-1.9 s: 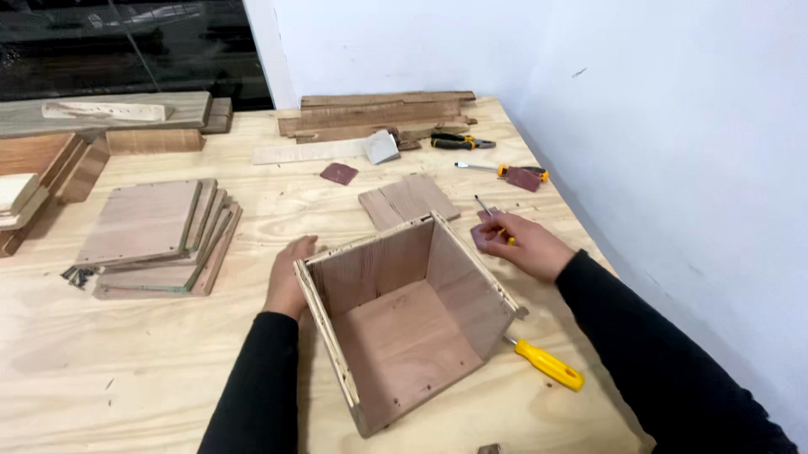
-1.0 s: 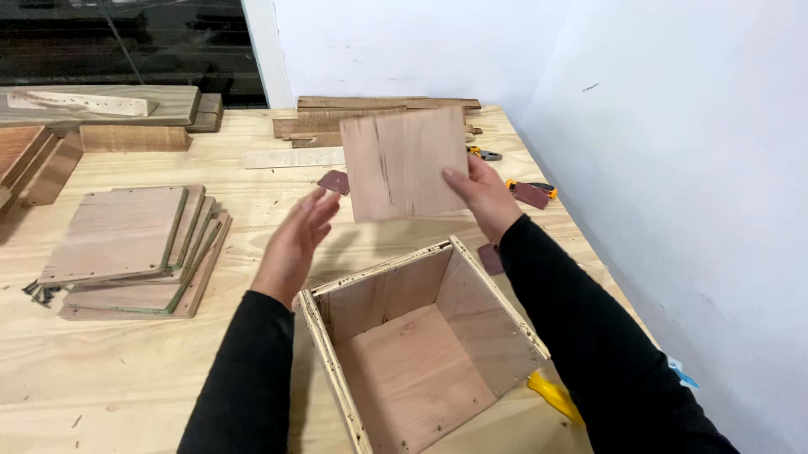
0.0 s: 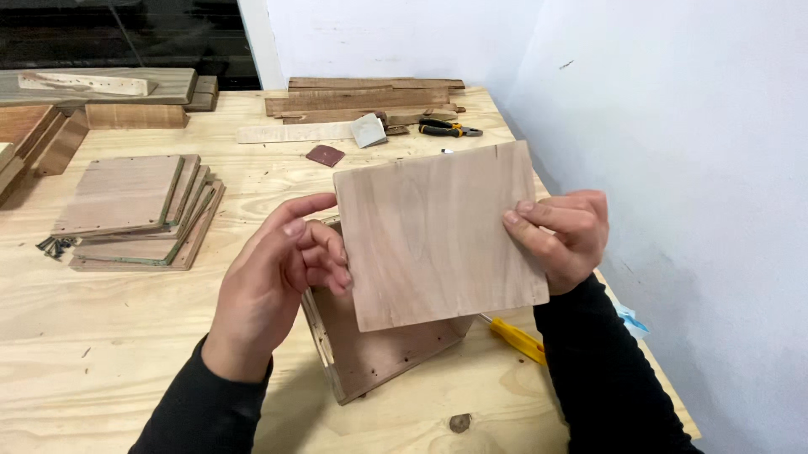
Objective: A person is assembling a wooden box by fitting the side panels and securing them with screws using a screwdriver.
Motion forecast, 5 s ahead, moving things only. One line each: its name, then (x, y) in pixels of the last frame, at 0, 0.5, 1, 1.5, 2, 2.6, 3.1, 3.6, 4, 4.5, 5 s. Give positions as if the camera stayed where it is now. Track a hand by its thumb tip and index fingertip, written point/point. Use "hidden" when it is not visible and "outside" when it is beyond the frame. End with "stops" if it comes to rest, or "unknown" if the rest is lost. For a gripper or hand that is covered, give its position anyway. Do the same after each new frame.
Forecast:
square plywood panel: (441, 236) (390, 270) (405, 329) (402, 335) (406, 337) (416, 334) (409, 338) (389, 345) (391, 344) (387, 344) (385, 341)
open plywood box: (391, 343) (391, 343) (391, 343) (391, 343) (391, 343) (391, 343) (388, 282) (391, 292) stops
left hand: (300, 225)/(338, 205) (349, 273)/(300, 279) (367, 342)/(331, 346) (362, 359)/(348, 341) (368, 364)/(366, 339) (375, 359)/(354, 346) (362, 358)/(344, 346) (356, 347)/(341, 330) (358, 346)/(321, 334) (352, 349)/(324, 338) (353, 343)/(327, 327)
right hand: (509, 204)/(513, 219) (483, 207)/(491, 170) (447, 299)/(444, 275) (443, 310)/(461, 288) (447, 318)/(457, 294) (487, 305)/(492, 263) (481, 315)/(506, 301) (479, 337)/(499, 325) (469, 341)/(457, 317) (471, 349)/(463, 322) (469, 350)/(462, 320)

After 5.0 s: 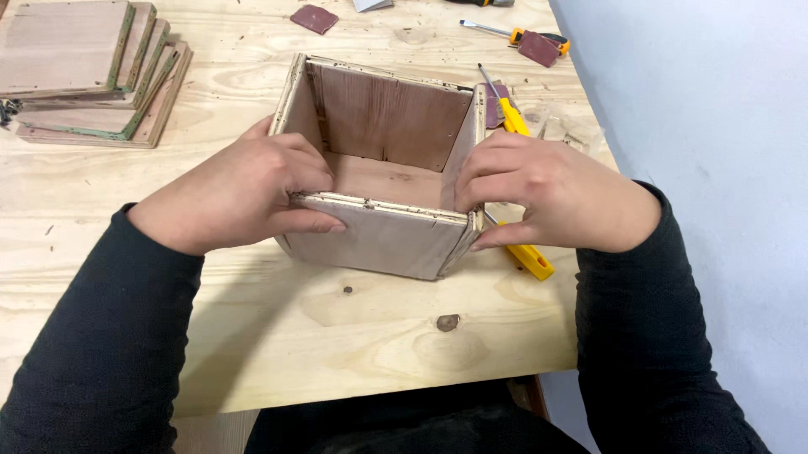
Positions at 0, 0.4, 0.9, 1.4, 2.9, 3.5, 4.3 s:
small brass screw: hidden hidden hidden hidden (540, 220) (501, 235) (481, 238)
left hand: (337, 235)/(307, 216) (337, 237)/(301, 218) (418, 258)/(388, 221) (432, 239)/(395, 219) (432, 239)/(387, 227) stops
right hand: (470, 251)/(466, 216) (471, 251)/(465, 215) (468, 253)/(461, 216) (465, 253)/(456, 209) (547, 235)/(547, 223) (511, 247)/(516, 246) (483, 241)/(487, 238)

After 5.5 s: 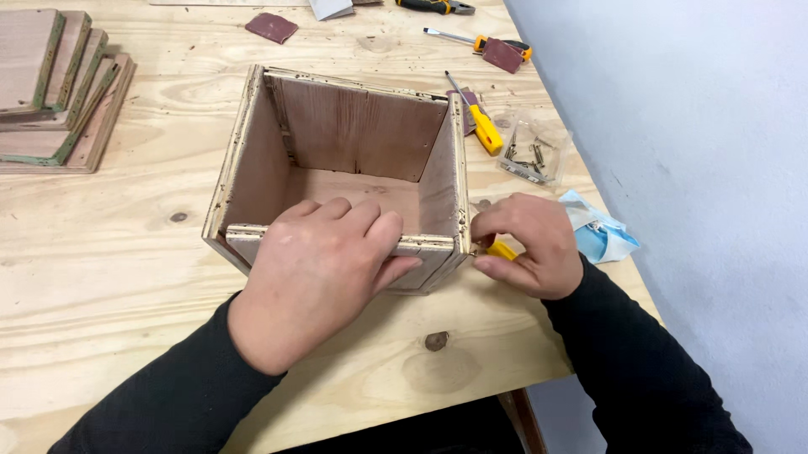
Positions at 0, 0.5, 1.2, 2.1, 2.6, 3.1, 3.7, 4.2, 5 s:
small brass screw: hidden hidden hidden hidden (529, 150) (479, 233) (468, 265) stops
clear plastic screw container: (533, 153) (533, 153) (533, 153) (524, 154) (526, 172) (537, 168) stops
right hand: (473, 256)/(474, 240) (470, 261)/(473, 245) (490, 237)/(478, 240) (522, 166)/(519, 163) (538, 157)/(527, 152) (471, 242)/(467, 236) (459, 275)/(468, 266) (466, 286)/(471, 276) (469, 287)/(465, 268)

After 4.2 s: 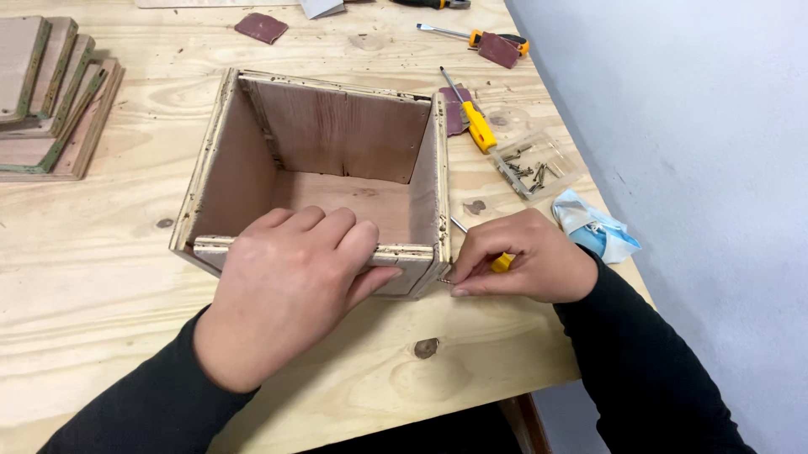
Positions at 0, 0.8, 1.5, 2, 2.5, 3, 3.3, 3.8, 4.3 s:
yellow-handled Phillips screwdriver: (499, 261) (499, 261) (499, 261) (499, 261) (499, 261) (485, 250) (523, 250) (562, 289) (563, 289)
right hand: (453, 295)/(458, 284) (458, 295)/(454, 275) (448, 277)/(461, 290) (446, 299)/(461, 272) (446, 279)/(452, 298) (479, 267)/(510, 248) (533, 266)/(543, 252) (575, 303)/(580, 274) (574, 302)/(583, 275)

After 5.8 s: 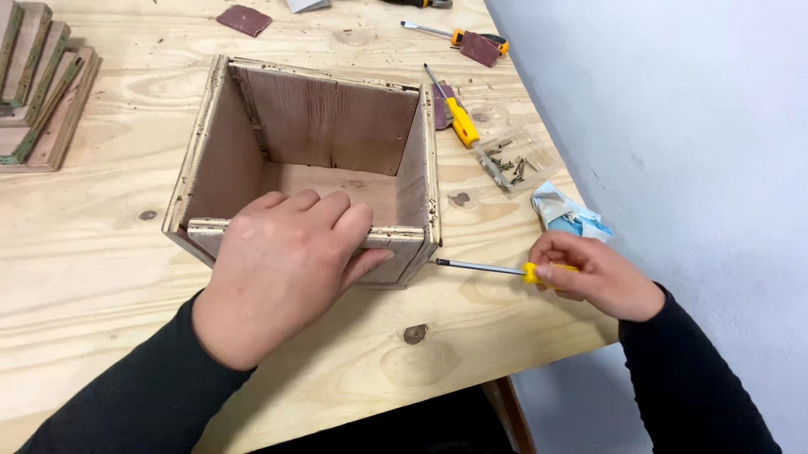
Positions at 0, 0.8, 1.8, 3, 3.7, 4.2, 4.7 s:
yellow-handled Phillips screwdriver: (529, 272) (535, 265) (525, 275) (545, 262) (537, 285) (544, 276) (538, 280)
right hand: (535, 271)/(537, 277) (537, 274)/(546, 257) (528, 283)/(519, 281) (539, 273)/(555, 253) (545, 283)/(555, 279) (545, 275)/(556, 259) (541, 283)/(558, 272)

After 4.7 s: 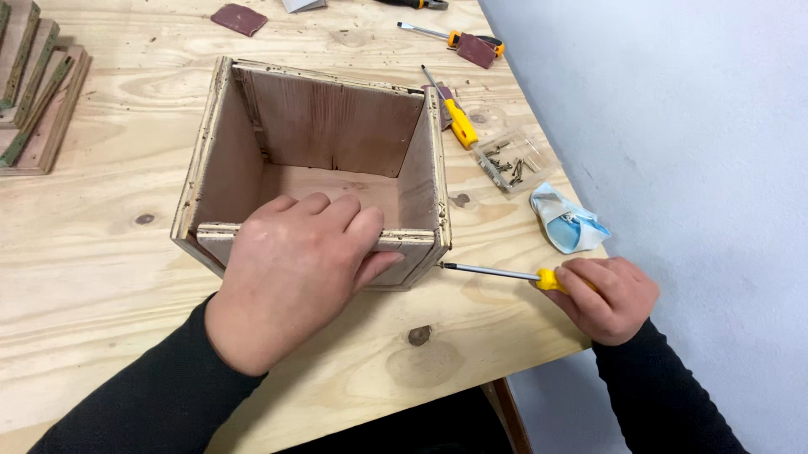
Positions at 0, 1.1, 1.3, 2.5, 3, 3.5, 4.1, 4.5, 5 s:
yellow-handled Phillips screwdriver: (540, 279) (533, 275) (538, 275) (533, 280) (526, 268) (537, 266) (533, 270) (531, 279) (539, 265)
right hand: (542, 282)/(559, 271) (533, 264)/(538, 300) (542, 291)/(550, 274) (535, 286)/(540, 298) (523, 259)/(538, 283) (533, 274)/(539, 243) (535, 291)/(540, 270) (533, 289)/(526, 299) (537, 270)/(546, 242)

